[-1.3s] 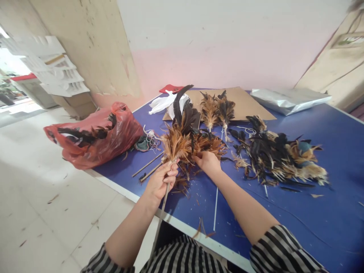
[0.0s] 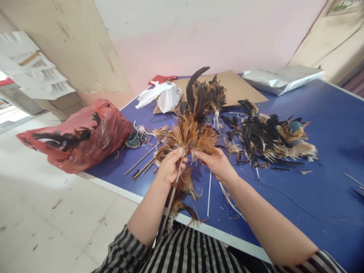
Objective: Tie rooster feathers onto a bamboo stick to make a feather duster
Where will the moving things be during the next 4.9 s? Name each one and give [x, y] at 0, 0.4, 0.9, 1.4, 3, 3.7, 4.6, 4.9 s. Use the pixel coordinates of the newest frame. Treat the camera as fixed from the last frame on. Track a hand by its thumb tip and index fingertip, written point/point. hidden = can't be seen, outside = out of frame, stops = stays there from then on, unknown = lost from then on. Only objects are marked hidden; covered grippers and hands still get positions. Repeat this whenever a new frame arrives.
feather duster on bamboo stick: [185, 146] [187, 146] [182, 145] [172, 139] [243, 127] [238, 134] stops
clump of brown feathers: [184, 193] [184, 192] [180, 193] [176, 191] [171, 152] stops
thin dark thread: [284, 197] [284, 197] [284, 197] [284, 197] [284, 197] [284, 197] outside outside
left hand: [186, 151]/[187, 150] [187, 152]/[188, 153] [183, 150]/[183, 151] [171, 147]/[173, 143] [236, 137]/[237, 139] [234, 143]/[236, 147] [233, 141]/[230, 144] [234, 144]/[231, 146]
right hand: [196, 152]/[194, 151] [191, 153]/[190, 149] [190, 184]/[189, 177] [190, 193]/[188, 197] [326, 181]/[320, 165] [240, 144]/[240, 148] [233, 150]/[226, 149] [232, 153]/[224, 154]

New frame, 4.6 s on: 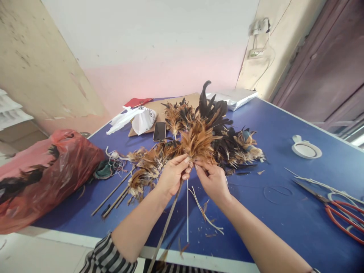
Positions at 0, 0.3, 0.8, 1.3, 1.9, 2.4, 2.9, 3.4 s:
feather duster on bamboo stick: [195, 150] [196, 152] [197, 154] [188, 160] [177, 177] [143, 152] [172, 152] [179, 159]
thin dark thread: [276, 191] [277, 193] [279, 198] [274, 203] hidden hidden hidden [278, 207]
left hand: [192, 160]/[192, 162] [194, 162]/[194, 163] [190, 166]/[195, 156] [178, 170]/[184, 165] [164, 187]/[176, 180] [137, 165]/[139, 162] [171, 167]/[169, 166] [175, 175]/[174, 171]
right hand: [197, 167]/[192, 166] [197, 170]/[191, 172] [193, 166]/[189, 167] [190, 174]/[185, 177] [188, 150]/[184, 153] [220, 169]/[216, 172] [228, 170]/[222, 164] [183, 177]/[180, 181]

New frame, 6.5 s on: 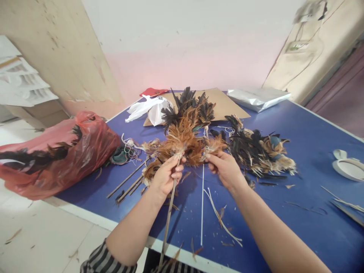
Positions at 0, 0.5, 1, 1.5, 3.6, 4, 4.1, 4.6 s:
feather duster on bamboo stick: [181, 146] [188, 151] [190, 151] [186, 151] [165, 140] [191, 148] [198, 149] [201, 151]
small brown feather tuft: [213, 146] [200, 153] [201, 152] [198, 156] hidden hidden hidden hidden
left hand: [180, 160]/[181, 155] [188, 162]/[189, 162] [190, 164]/[191, 165] [184, 161]/[182, 164] [161, 154]/[161, 158] [187, 162]/[184, 161] [194, 166]/[191, 164] [199, 166]/[198, 165]
right hand: [206, 154]/[209, 158] [190, 163]/[193, 164] [193, 161]/[193, 167] [189, 165]/[188, 158] unknown

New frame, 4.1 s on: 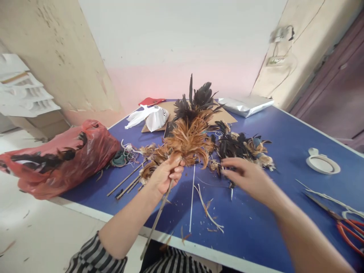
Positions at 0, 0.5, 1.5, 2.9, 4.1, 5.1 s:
feather duster on bamboo stick: [183, 147] [187, 150] [183, 162] [167, 144] [163, 145] [177, 153]
brown and black feather tuft: hidden hidden hidden hidden [194, 148] [185, 156]
left hand: [181, 161]/[178, 160] [185, 161]/[185, 161] [171, 171]/[178, 166] [164, 155]/[169, 152] [162, 155]/[166, 152] [173, 159]/[177, 166]
right hand: [226, 171]/[223, 165] [190, 166]/[186, 169] [198, 166]/[196, 172] [246, 169]/[244, 168] [188, 157]/[191, 162] [177, 163]/[179, 166]

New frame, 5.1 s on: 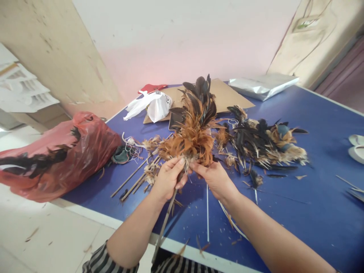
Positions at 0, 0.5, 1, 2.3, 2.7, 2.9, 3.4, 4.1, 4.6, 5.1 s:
feather duster on bamboo stick: [189, 150] [190, 149] [187, 147] [186, 155] [210, 193] [146, 124] [159, 136] [169, 148] [177, 151] [188, 153]
thin dark thread: [287, 199] [287, 199] [287, 199] [287, 199] [287, 199] [287, 199] [287, 199] [287, 199] [293, 222] [307, 232]
left hand: [185, 159]/[190, 167] [189, 163]/[188, 167] [185, 162]/[184, 167] [164, 166]/[175, 154] [167, 198]/[186, 189] [146, 155]/[147, 154] [160, 149]/[161, 147] [169, 160]/[173, 156] [176, 164]/[178, 167] [181, 170]/[187, 168]
right hand: [191, 163]/[193, 166] [189, 165]/[194, 162] [189, 166]/[190, 167] [219, 170]/[210, 176] unknown

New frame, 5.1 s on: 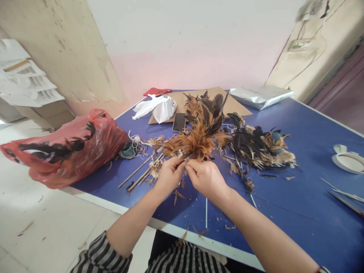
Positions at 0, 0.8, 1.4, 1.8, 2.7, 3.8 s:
feather duster on bamboo stick: [192, 149] [205, 188] [182, 142] [174, 141] [178, 141] [189, 150]
thin dark thread: [284, 209] hidden hidden [284, 224] hidden hidden
left hand: [186, 163]/[190, 162] [177, 183]/[192, 178] [178, 153]/[180, 151] [171, 153]/[175, 149] [175, 154]/[179, 152] [187, 162]/[186, 163]
right hand: [189, 166]/[190, 173] [212, 150]/[210, 153] unknown

